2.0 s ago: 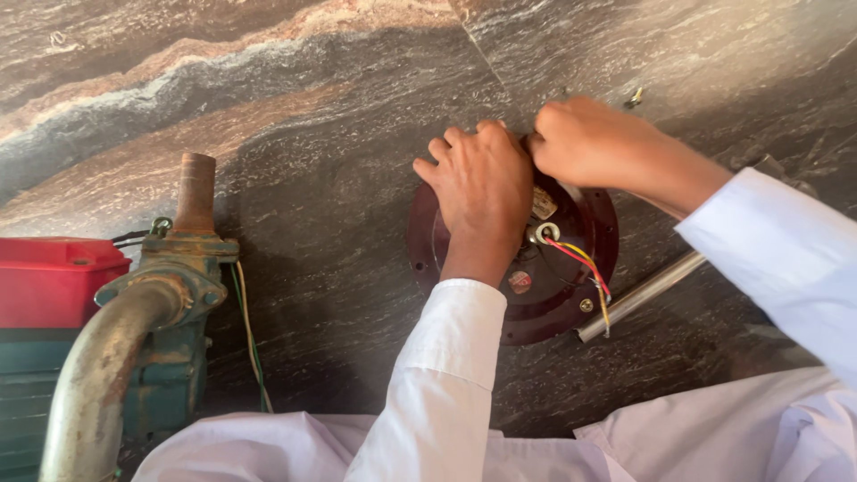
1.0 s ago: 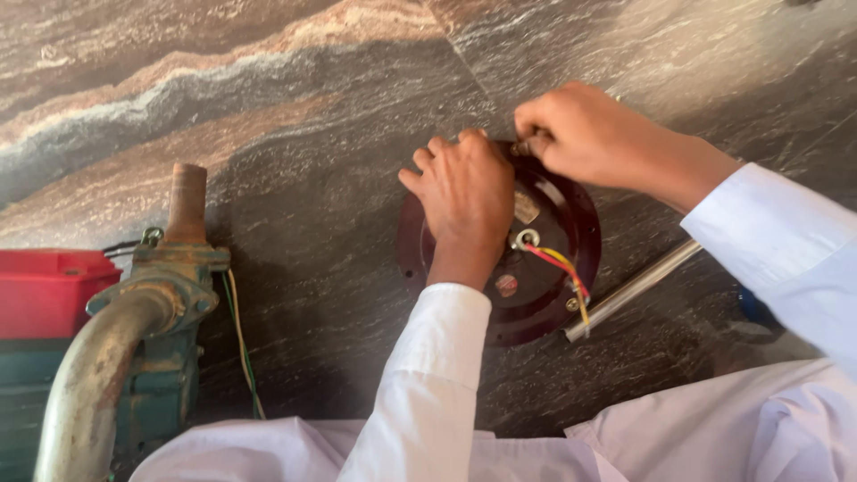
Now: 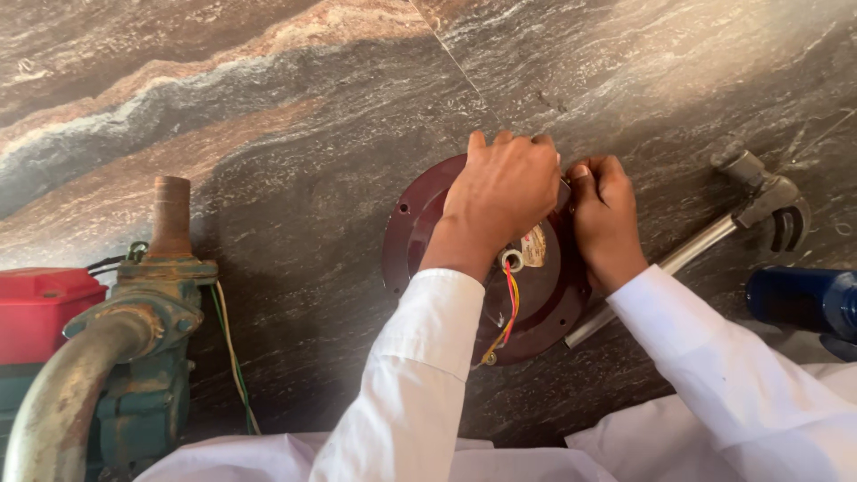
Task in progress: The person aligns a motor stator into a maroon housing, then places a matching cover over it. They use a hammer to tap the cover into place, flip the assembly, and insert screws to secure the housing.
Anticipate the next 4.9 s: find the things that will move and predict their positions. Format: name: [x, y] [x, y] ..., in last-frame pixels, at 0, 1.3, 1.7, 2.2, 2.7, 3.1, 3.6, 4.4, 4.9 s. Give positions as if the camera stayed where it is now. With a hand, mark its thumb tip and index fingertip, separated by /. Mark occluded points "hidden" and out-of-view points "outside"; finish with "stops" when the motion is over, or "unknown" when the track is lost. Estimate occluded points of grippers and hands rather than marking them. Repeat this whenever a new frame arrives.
small brass screw: [603, 137] [603, 137] [603, 137] [603, 137] [603, 137] [620, 133] [469, 143] hidden hidden
small brass screw: hidden [567, 194] [573, 210] [581, 231] [589, 252] stops
left hand: [551, 161]/[536, 169] [555, 158]/[527, 175] [554, 156]/[528, 168] [429, 197]/[394, 197] [400, 191]/[405, 227] [404, 183]/[405, 221] [409, 182]/[407, 215] [418, 178]/[407, 219] [417, 176]/[402, 218]
right hand: [577, 169]/[573, 178] [585, 198]/[574, 190] [557, 182]/[559, 200] [583, 209]/[575, 234] [625, 142]/[633, 111] [620, 153]/[615, 141] [450, 161]/[450, 152] [443, 180]/[453, 177] [450, 175]/[451, 170]

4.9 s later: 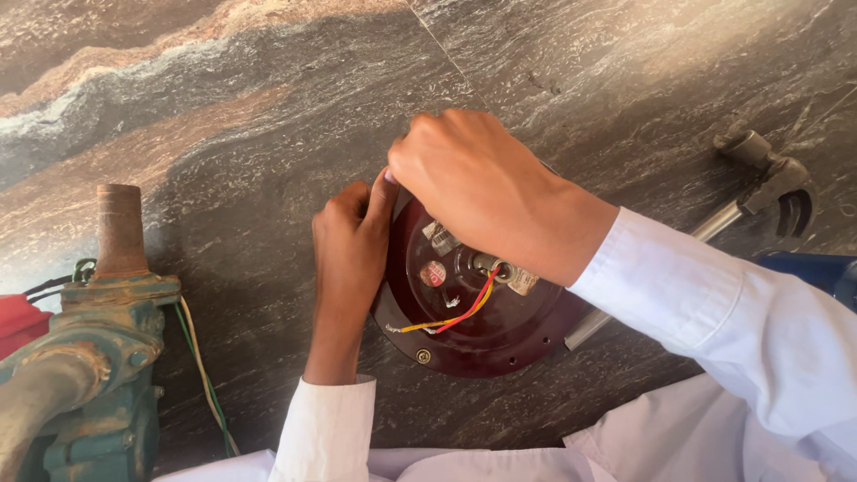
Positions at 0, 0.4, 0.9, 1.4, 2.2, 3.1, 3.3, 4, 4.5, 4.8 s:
maroon round motor housing with wires: [479, 261] [481, 257] [478, 260] [481, 263] [483, 239] [484, 225] stops
small brass screw: hidden hidden hidden hidden [357, 228] hidden hidden hidden [319, 190] [315, 191]
left hand: [389, 170]/[376, 216] [387, 167]/[374, 218] [390, 170]/[375, 221] [389, 174]/[376, 223] [372, 150]/[373, 196] stops
right hand: [426, 169]/[427, 162] [420, 162]/[428, 159] [405, 175]/[430, 166] [433, 163]/[432, 152] [394, 158]/[452, 114] [403, 144]/[414, 119] [408, 147]/[405, 137] [417, 140]/[412, 128] stops

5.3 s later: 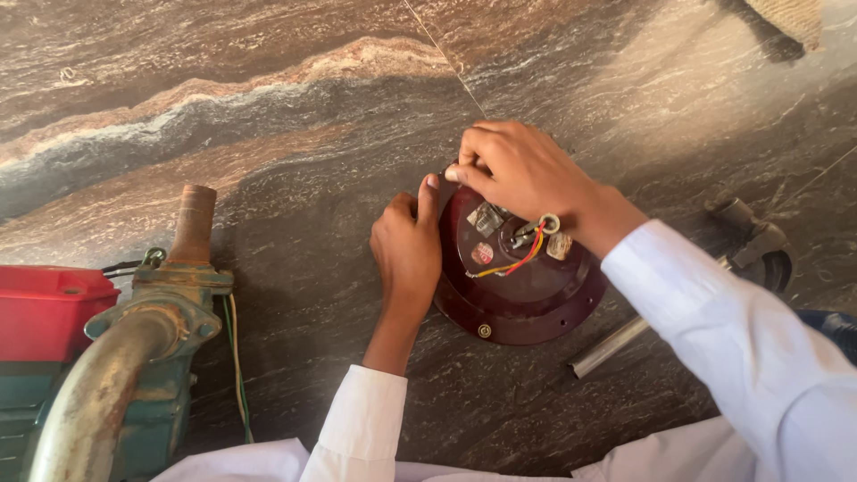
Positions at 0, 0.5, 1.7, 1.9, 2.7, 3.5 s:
right hand: [454, 173]/[473, 167] [450, 173]/[455, 168] [459, 179]/[466, 175] [460, 178]/[468, 176] [454, 176]/[457, 172] [453, 187]/[461, 168]

